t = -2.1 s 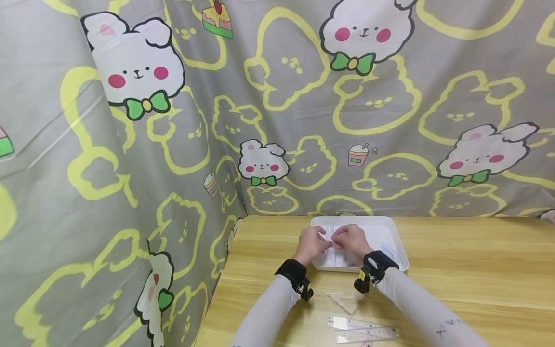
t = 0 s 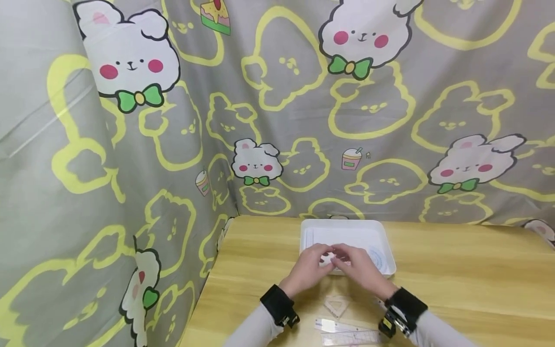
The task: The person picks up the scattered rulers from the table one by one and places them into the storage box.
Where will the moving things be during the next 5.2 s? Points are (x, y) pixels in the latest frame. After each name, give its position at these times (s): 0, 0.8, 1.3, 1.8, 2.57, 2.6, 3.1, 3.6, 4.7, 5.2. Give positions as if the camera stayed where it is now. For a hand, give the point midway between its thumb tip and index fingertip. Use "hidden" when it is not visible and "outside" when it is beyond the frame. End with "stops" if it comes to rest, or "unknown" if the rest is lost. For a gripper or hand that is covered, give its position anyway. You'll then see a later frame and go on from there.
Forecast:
pale pink patterned straight ruler: (352, 338) (348, 340) (350, 341) (348, 332) (340, 309) (339, 308) (332, 295) (329, 281) (324, 248) (320, 246)
left hand: (343, 259) (343, 340) (342, 345) (344, 329) (335, 299) (334, 297) (331, 274) (332, 255) (329, 240) (323, 240)
right hand: (338, 255) (365, 337) (374, 345) (368, 342) (358, 320) (357, 319) (342, 298) (337, 272) (334, 240) (330, 243)

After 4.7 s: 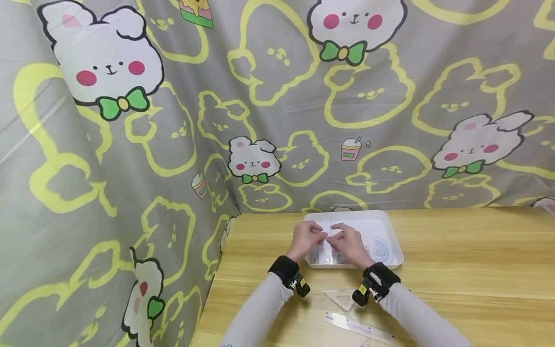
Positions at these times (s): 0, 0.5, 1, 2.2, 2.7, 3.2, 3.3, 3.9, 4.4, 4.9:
left hand: (331, 234) (326, 234) (321, 227) (323, 236) (339, 275) (334, 283) (333, 282) (354, 330) (355, 338) (354, 332)
right hand: (337, 234) (333, 237) (333, 241) (339, 245) (368, 300) (372, 328) (371, 330) (376, 333) (375, 340) (375, 339)

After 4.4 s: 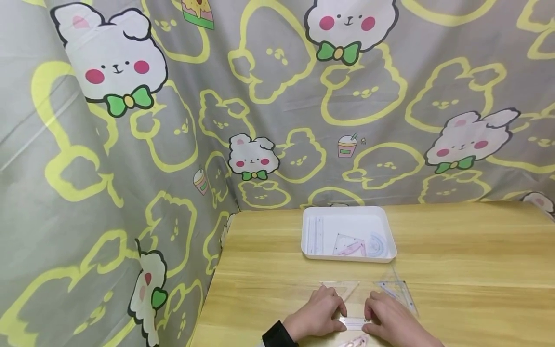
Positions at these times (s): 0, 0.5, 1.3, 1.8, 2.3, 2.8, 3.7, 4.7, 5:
clear straight ruler with dark dots: (355, 323) (355, 321) (355, 317) (354, 318) (354, 314) (355, 299) (348, 262) (333, 244) (332, 239)
left hand: (352, 326) (351, 321) (345, 322) (348, 322) (347, 317) (354, 304) (349, 270) (337, 241) (336, 234)
right hand: (371, 327) (371, 326) (372, 323) (373, 329) (376, 320) (371, 302) (361, 248) (343, 234) (342, 230)

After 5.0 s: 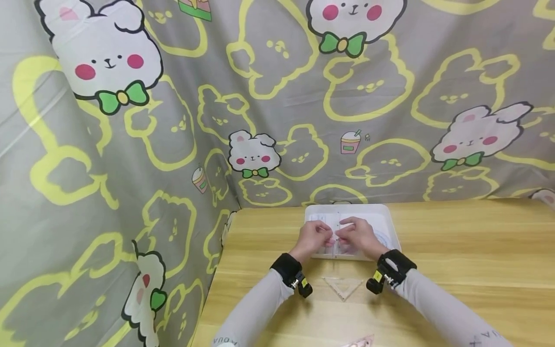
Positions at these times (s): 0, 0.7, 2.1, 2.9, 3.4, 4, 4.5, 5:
left hand: (338, 233) (335, 230) (331, 232) (331, 229) (342, 259) (356, 328) outside outside
right hand: (344, 229) (343, 226) (342, 226) (339, 229) (348, 283) (367, 340) outside outside

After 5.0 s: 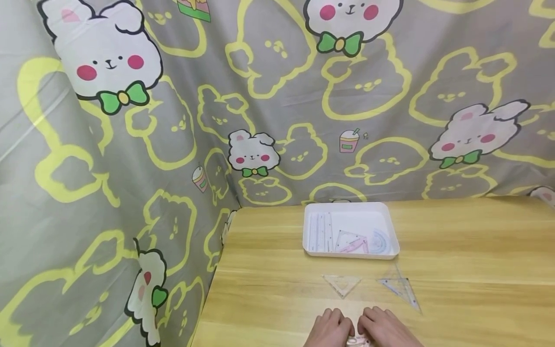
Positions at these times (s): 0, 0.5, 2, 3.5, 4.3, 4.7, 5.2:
pink triangle ruler: (356, 341) (356, 344) (356, 243) (355, 227) stops
left hand: (363, 345) (359, 346) (353, 233) (355, 219) (349, 218) (348, 223) (350, 253)
right hand: outside outside (375, 243) (371, 231) (370, 227) (361, 239) (353, 271)

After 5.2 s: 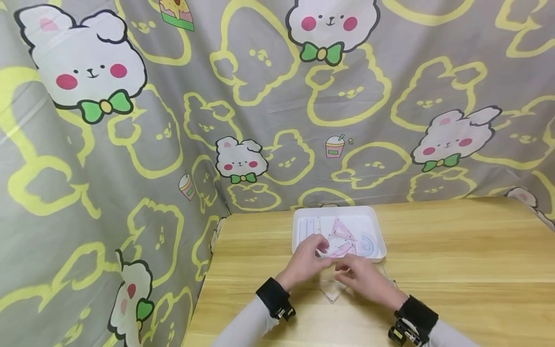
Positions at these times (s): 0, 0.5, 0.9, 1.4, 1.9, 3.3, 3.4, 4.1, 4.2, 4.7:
clear pale triangle ruler: (332, 288) (332, 288) (333, 291) (332, 290) (332, 294) (351, 252) (351, 248) (354, 226) stops
left hand: (338, 256) (338, 295) (338, 295) (337, 295) (339, 286) (351, 247) (351, 246) (354, 228) (354, 227) (350, 223)
right hand: (341, 274) (344, 291) (345, 295) (343, 294) (346, 289) (365, 253) (366, 250) (367, 221) stops

